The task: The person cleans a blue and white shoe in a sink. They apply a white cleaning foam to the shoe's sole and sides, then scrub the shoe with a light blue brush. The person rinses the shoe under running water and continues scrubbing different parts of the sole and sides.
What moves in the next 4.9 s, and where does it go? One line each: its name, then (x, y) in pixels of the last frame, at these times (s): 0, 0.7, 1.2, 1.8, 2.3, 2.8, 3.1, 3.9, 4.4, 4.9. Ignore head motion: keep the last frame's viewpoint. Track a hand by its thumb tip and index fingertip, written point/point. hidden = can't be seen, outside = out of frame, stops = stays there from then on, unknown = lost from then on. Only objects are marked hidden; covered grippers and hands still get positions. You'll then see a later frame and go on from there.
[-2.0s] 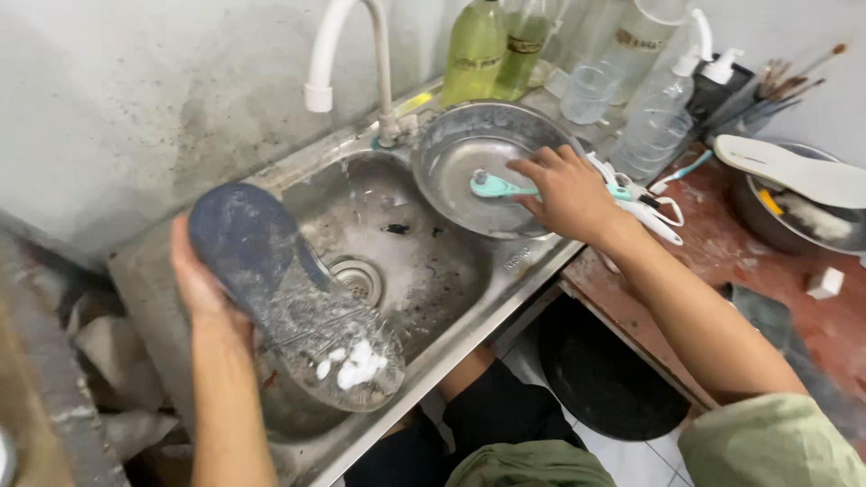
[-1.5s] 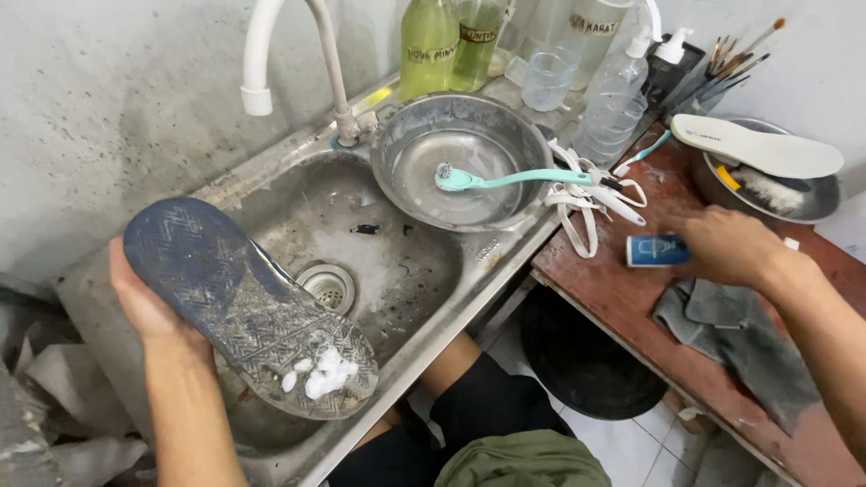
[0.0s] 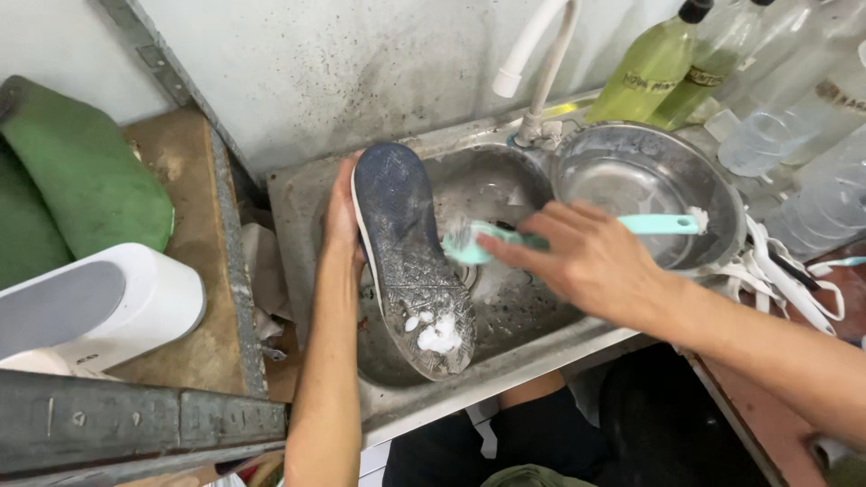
light blue scrub brush: (568, 233) (464, 211) (448, 199) (507, 300) (502, 357) (484, 297) (476, 258) (509, 307) (505, 272) (536, 328)
left hand: (374, 155)/(386, 172) (387, 167)/(398, 185) (376, 171)/(384, 187) (376, 171)/(391, 184) (364, 165)/(386, 175) (373, 163)/(378, 176) (375, 169)/(373, 181) (369, 157)/(371, 171) (374, 163)/(375, 174) (376, 162)/(380, 174)
right hand: (523, 253)/(499, 254) (435, 268)/(405, 288) (440, 281)/(414, 284) (487, 325)/(435, 310) (490, 363)/(443, 314) (466, 288)/(440, 251) (457, 265)/(428, 226) (478, 295)/(457, 263) (473, 270)/(454, 242) (505, 325)/(481, 288)

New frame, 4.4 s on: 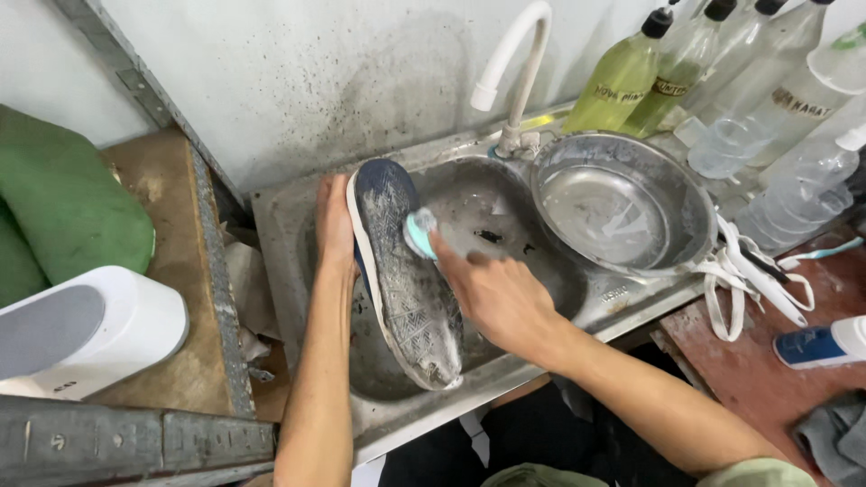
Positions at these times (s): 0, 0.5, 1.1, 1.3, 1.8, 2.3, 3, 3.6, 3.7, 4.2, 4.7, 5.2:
blue and white shoe: (403, 273) (402, 268) (397, 256) (404, 271) (404, 265) (398, 267) (398, 265) (403, 270) (401, 265) (399, 271) (400, 269) (403, 264)
light blue scrub brush: (484, 281) (519, 335) (492, 324) (472, 284) (505, 334) (536, 338) (504, 313) (489, 369) (497, 374) (493, 318) (501, 354) (518, 341)
left hand: (351, 180)/(352, 191) (352, 179)/(356, 191) (352, 175)/(368, 188) (366, 177)/(380, 192) (363, 178)/(381, 188) (347, 177)/(377, 187) (345, 180)/(384, 191) (352, 172)/(388, 178) (352, 175)/(387, 183) stops
right hand: (452, 280)/(433, 254) (488, 334)/(462, 298) (474, 336)/(426, 335) (446, 321)/(409, 326) (476, 356)/(437, 363) (507, 360)/(474, 335) (483, 334)/(446, 299) (488, 393)/(425, 363) (486, 399)/(428, 368) (465, 343)/(431, 338) (477, 374)/(443, 378) (492, 384)/(459, 379)

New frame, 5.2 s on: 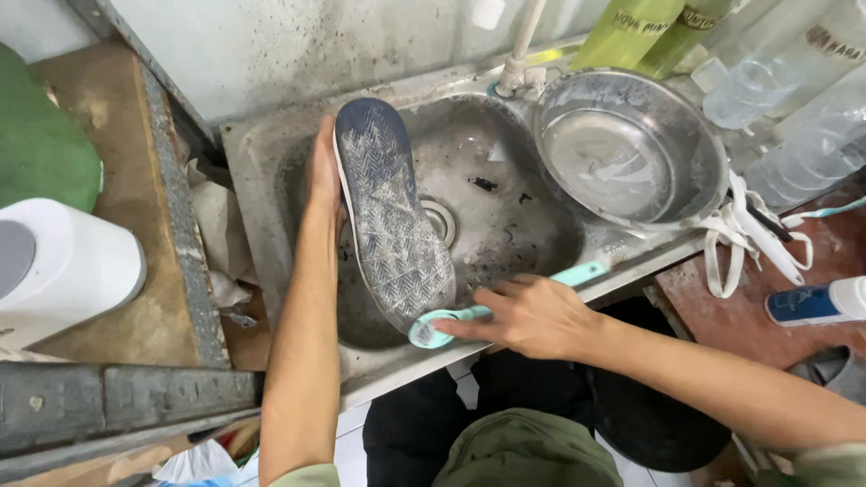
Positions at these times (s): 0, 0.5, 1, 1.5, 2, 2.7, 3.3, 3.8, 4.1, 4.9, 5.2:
light blue scrub brush: (507, 300) (465, 273) (457, 210) (458, 274) (463, 205) (451, 196) (453, 159) (453, 186) (701, 154) (470, 161) (461, 172)
left hand: (344, 111)/(368, 126) (330, 104)/(361, 116) (342, 117)/(365, 130) (333, 107)/(359, 124) (335, 116)/(356, 125) (335, 112)/(356, 129) (330, 119)/(346, 137) (337, 119)/(354, 135) (340, 121)/(354, 137) (332, 120)/(350, 138) (327, 124)/(335, 140)
right hand: (479, 343)/(444, 337) (441, 292)/(395, 296) (430, 246)/(386, 253) (431, 284)/(387, 295) (441, 235)/(395, 237) (424, 206)/(374, 208) (427, 181)/(382, 172) (435, 185)/(388, 171) (631, 157)/(619, 160) (434, 173)/(398, 142) (433, 182)/(396, 151)

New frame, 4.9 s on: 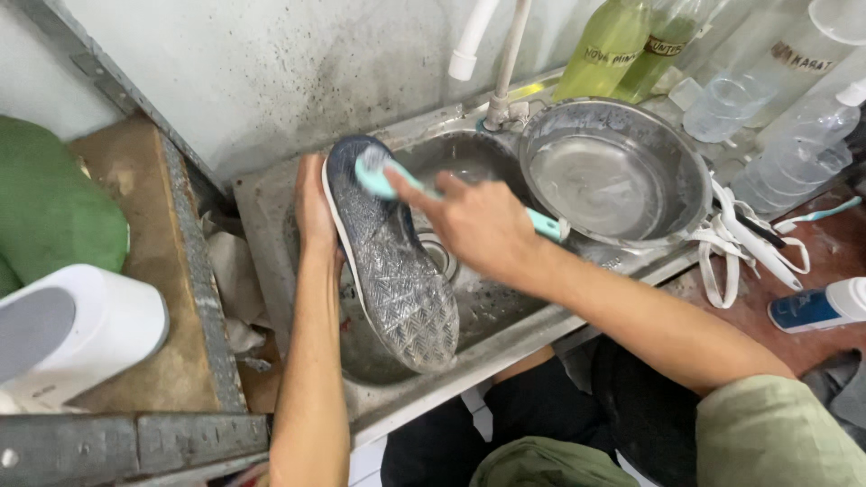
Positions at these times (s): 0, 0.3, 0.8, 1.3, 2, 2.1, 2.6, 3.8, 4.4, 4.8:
light blue scrub brush: (460, 198) (453, 207) (443, 195) (450, 249) (448, 252) (436, 200) (441, 246) (644, 197) (489, 234) (492, 190)
left hand: (332, 169)/(350, 184) (328, 173)/(336, 187) (325, 176)/(325, 190) (321, 177)/(321, 190) (321, 174)/(322, 187) (324, 175)/(324, 188) (320, 174)/(320, 188) (316, 136)/(336, 141) (343, 151)/(357, 166) (343, 152)/(356, 162)
right hand: (428, 211)/(393, 186) (428, 219)/(392, 193) (410, 210)/(383, 182) (417, 247)/(383, 211) (412, 248)/(385, 216) (396, 214)/(377, 189) (414, 235)/(392, 207) (592, 199)/(579, 189) (461, 248)/(427, 255) (459, 235)/(421, 236)

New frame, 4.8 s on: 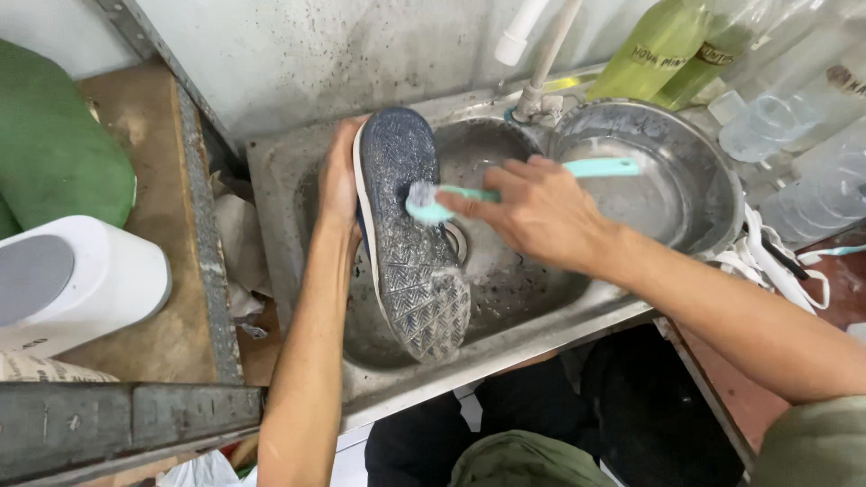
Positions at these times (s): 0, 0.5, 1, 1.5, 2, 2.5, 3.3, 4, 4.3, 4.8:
light blue scrub brush: (522, 183) (544, 243) (533, 282) (520, 256) (660, 197) (687, 215) (695, 165) (508, 188) (493, 191) (477, 154)
left hand: (368, 126)/(379, 139) (364, 133)/(379, 136) (366, 135)/(378, 146) (365, 140)/(379, 144) (363, 120)/(376, 138) (351, 134)/(368, 135) (355, 133)/(372, 133) (349, 142)/(361, 146) (353, 143)/(366, 146) (345, 138)/(373, 144)
right hand: (482, 227)/(441, 224) (495, 262)/(456, 243) (488, 283)/(451, 253) (480, 271)/(443, 234) (586, 187)/(576, 168) (626, 201)/(616, 187) (631, 162)/(616, 127) (495, 201)/(430, 188) (474, 200)/(411, 201) (445, 159)/(382, 185)

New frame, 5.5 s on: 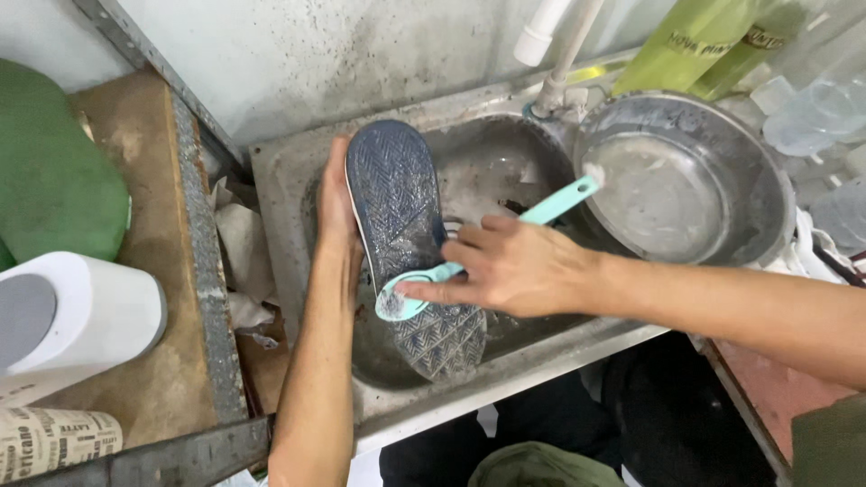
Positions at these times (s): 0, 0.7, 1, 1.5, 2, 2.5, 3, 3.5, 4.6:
blue and white shoe: (410, 249) (414, 249) (410, 251) (424, 252) (421, 250) (421, 253) (428, 248) stops
light blue scrub brush: (487, 246) (540, 192) (535, 201) (539, 236) (543, 200) (540, 200) (511, 251) (518, 183) (646, 206)
left hand: (356, 145)/(362, 169) (365, 138)/(375, 155) (363, 139)/(369, 159) (376, 133)/(402, 125) (339, 96)/(434, 122) (342, 103)/(420, 123) (373, 95)/(437, 125) (379, 101)/(434, 126) (376, 93)/(442, 133)
right hand: (461, 239)/(401, 266) (494, 233)/(448, 231) (489, 244)/(450, 239) (500, 262)/(452, 257) (494, 246)/(444, 247) (500, 246)/(454, 250) (481, 262)/(429, 277) (485, 199)/(440, 199) (604, 221)/(565, 189)

